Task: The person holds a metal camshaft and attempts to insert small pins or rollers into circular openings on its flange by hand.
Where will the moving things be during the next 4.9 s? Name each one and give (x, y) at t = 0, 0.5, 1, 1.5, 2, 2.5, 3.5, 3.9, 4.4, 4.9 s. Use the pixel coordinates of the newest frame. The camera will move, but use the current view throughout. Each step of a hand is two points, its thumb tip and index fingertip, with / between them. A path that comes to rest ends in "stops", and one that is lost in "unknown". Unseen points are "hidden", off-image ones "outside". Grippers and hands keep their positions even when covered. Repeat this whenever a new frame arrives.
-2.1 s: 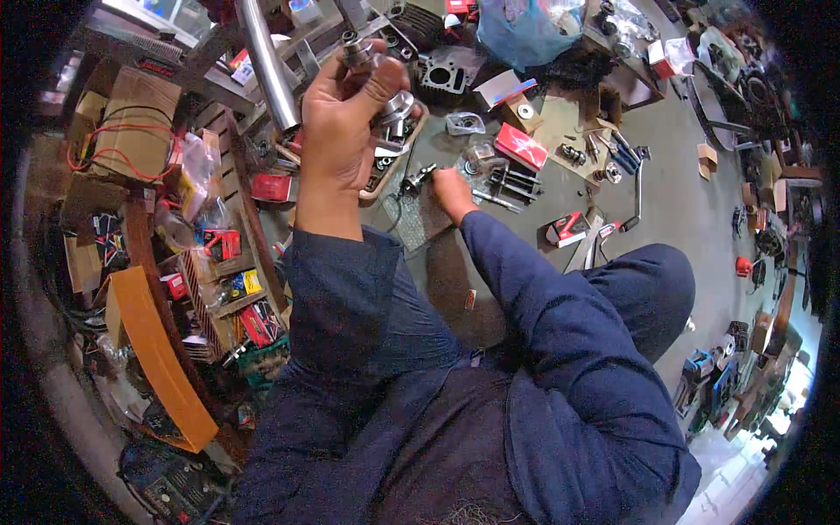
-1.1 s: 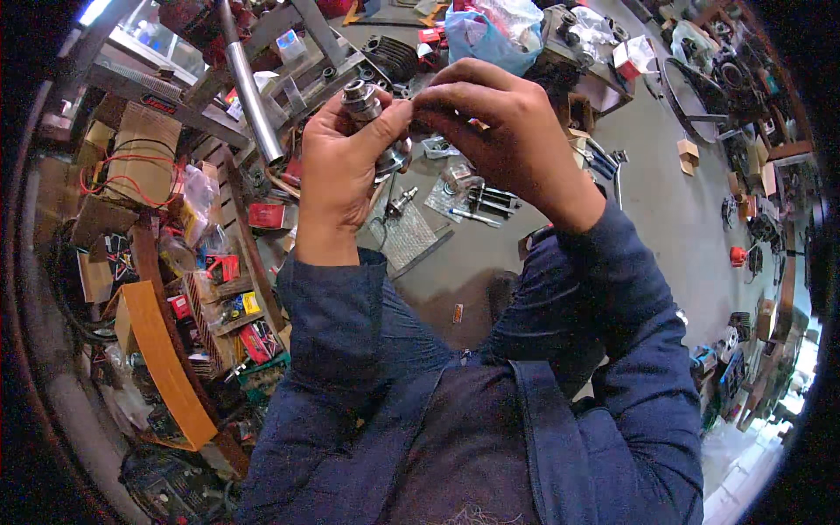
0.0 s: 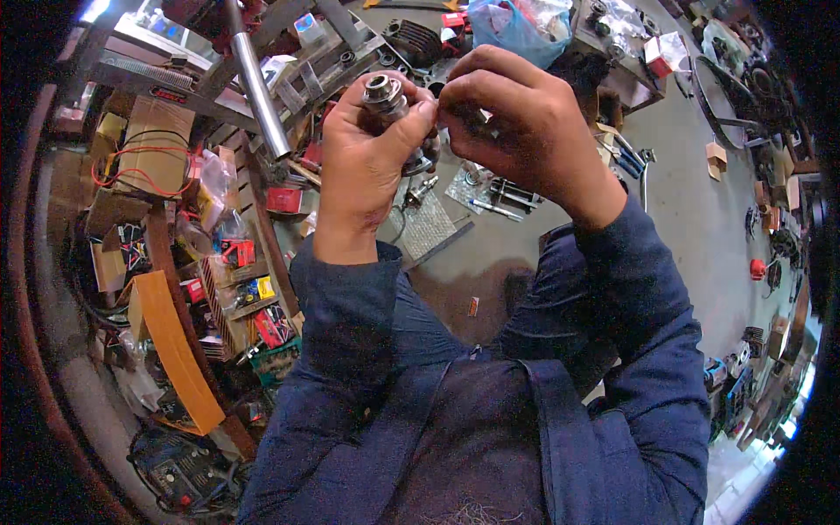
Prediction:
steel camshaft with flange: (394, 115) (388, 111) (416, 105) (394, 101) (410, 115) (400, 140) (398, 102) (408, 110) (392, 122) (402, 128)
small metal pin: (437, 104) (450, 99) (462, 96) (441, 98) (444, 111) (446, 126) hidden hidden hidden (442, 122)
left hand: (429, 104)/(412, 88) (425, 98)/(413, 89) (458, 100)/(442, 88) (436, 99)/(424, 96) (446, 112)/(424, 96) (444, 129)/(418, 114) (400, 113)/(402, 72) (421, 124)/(412, 83) (425, 144)/(407, 91) (436, 158)/(406, 97)
right hand: (454, 123)/(457, 103) (451, 117)/(451, 93) (477, 104)/(475, 83) (465, 119)/(458, 92) (473, 130)/(464, 97) (462, 136)/(462, 114) (470, 136)/(472, 108) (461, 166)/(452, 125) (492, 108)/(498, 101) (467, 146)/(473, 125)

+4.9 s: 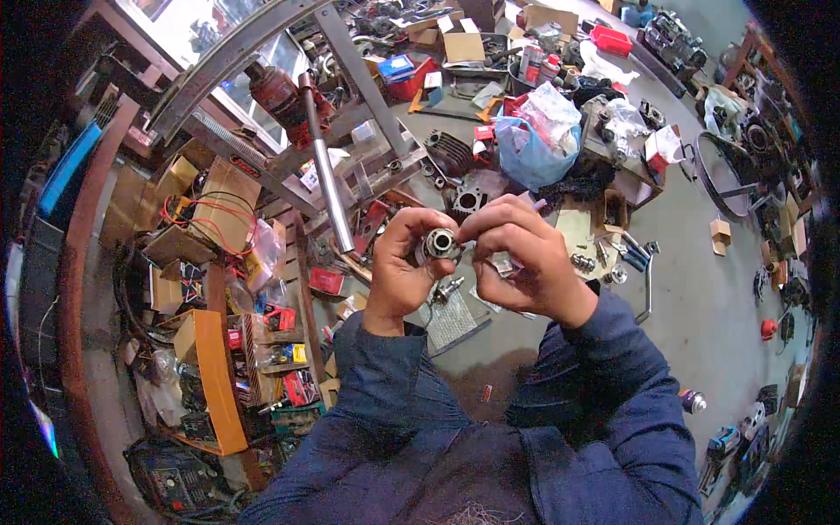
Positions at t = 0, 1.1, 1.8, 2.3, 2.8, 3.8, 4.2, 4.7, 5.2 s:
steel camshaft with flange: (440, 245) (440, 267) (448, 266) (410, 244) (431, 270) (444, 238) (439, 262) (440, 272) (437, 264)
small metal pin: (466, 245) hidden hidden hidden hidden hidden hidden (458, 259) (463, 263)
left hand: (461, 268)/(444, 222) (473, 301)/(448, 247) (469, 293)/(460, 251) (430, 252)/(413, 222) (454, 303)/(430, 253) (417, 201)/(457, 209) (415, 246)/(450, 226) (412, 287)/(444, 254) (408, 237)/(450, 241)
right hand: (482, 261)/(485, 249) (493, 276)/(502, 266) (492, 276)/(491, 263) (522, 172)/(515, 174) (497, 210)/(499, 205) (500, 203)/(501, 200) (485, 219)/(490, 217) (469, 263)/(470, 254) (468, 262)/(471, 253)

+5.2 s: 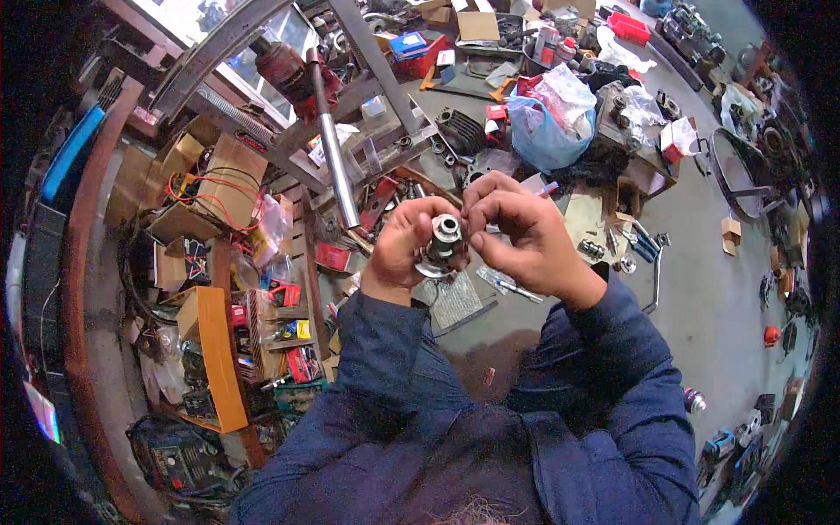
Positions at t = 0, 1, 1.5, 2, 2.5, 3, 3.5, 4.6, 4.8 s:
steel camshaft with flange: (444, 243) (447, 256) (458, 229) (454, 228) (463, 236) (474, 240) (481, 234) (478, 231) (474, 229)
small metal pin: (470, 243) (478, 251) (492, 238) (491, 230) (497, 240) (502, 238) (504, 237) (500, 231) (496, 228)
left hand: (415, 214)/(458, 219) (432, 259)/(465, 241) (485, 246)/(472, 186) (485, 231)/(456, 190) (490, 239)/(464, 198) (483, 270)/(474, 221) (500, 263)/(479, 217) (499, 256)/(476, 222) (493, 251)/(471, 220)
right hand: (475, 242)/(479, 233) (486, 264)/(488, 257) (493, 248)/(499, 237) (499, 241)/(504, 227) (505, 244)/(511, 232) (508, 248)/(511, 239) (504, 242)/(505, 239) (505, 238)/(505, 232) (505, 236)/(504, 231)

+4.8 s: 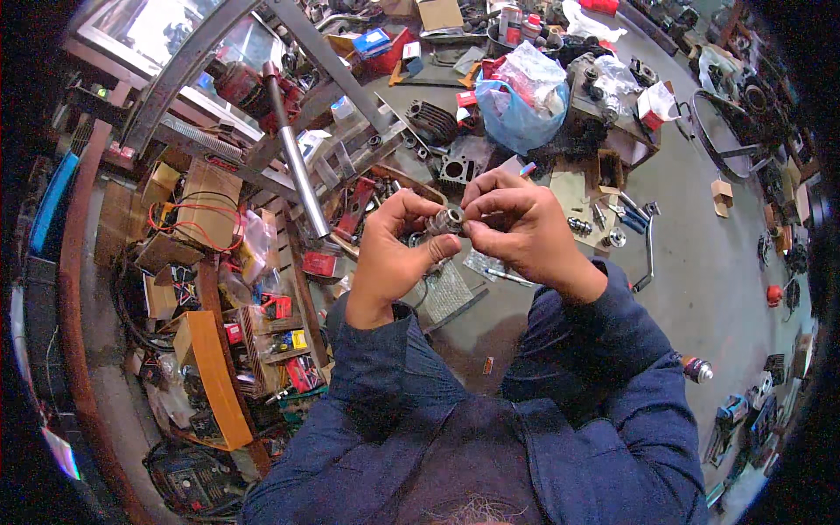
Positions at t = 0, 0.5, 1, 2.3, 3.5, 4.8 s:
steel camshaft with flange: (441, 224) (447, 229) (440, 222) (450, 240) stops
left hand: (464, 246)/(438, 216) (470, 250)/(448, 221) (463, 237)/(443, 214) (470, 264)/(451, 231) (467, 259)/(448, 227) (462, 253)/(446, 223)
right hand: (473, 229)/(472, 223) (477, 234)/(476, 229) (470, 227)/(468, 215) (474, 248)/(475, 242) (470, 243)/(475, 242) (475, 239)/(470, 240)

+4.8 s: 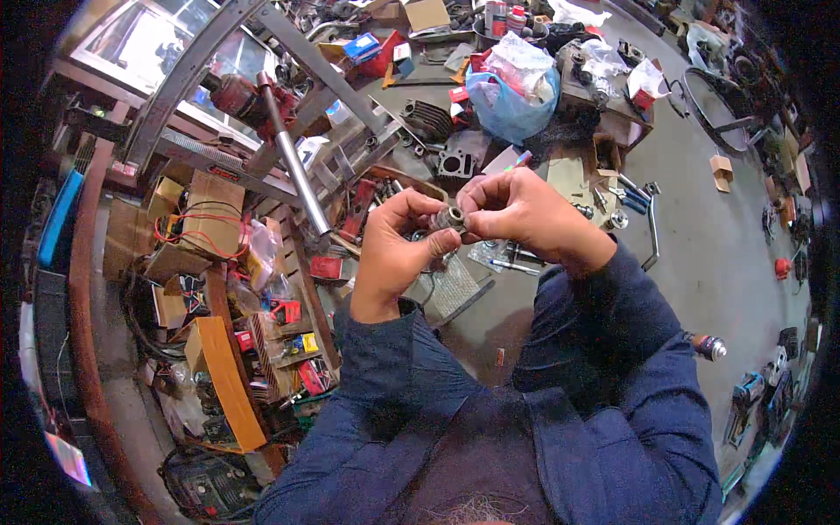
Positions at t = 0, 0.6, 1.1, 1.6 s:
left hand: (460, 238)/(442, 211) (467, 238)/(447, 209) (466, 237)/(448, 210) (440, 221)/(430, 204)
right hand: (472, 223)/(467, 225) (460, 214)/(455, 219) (466, 217)/(468, 218) (459, 211)/(454, 201)

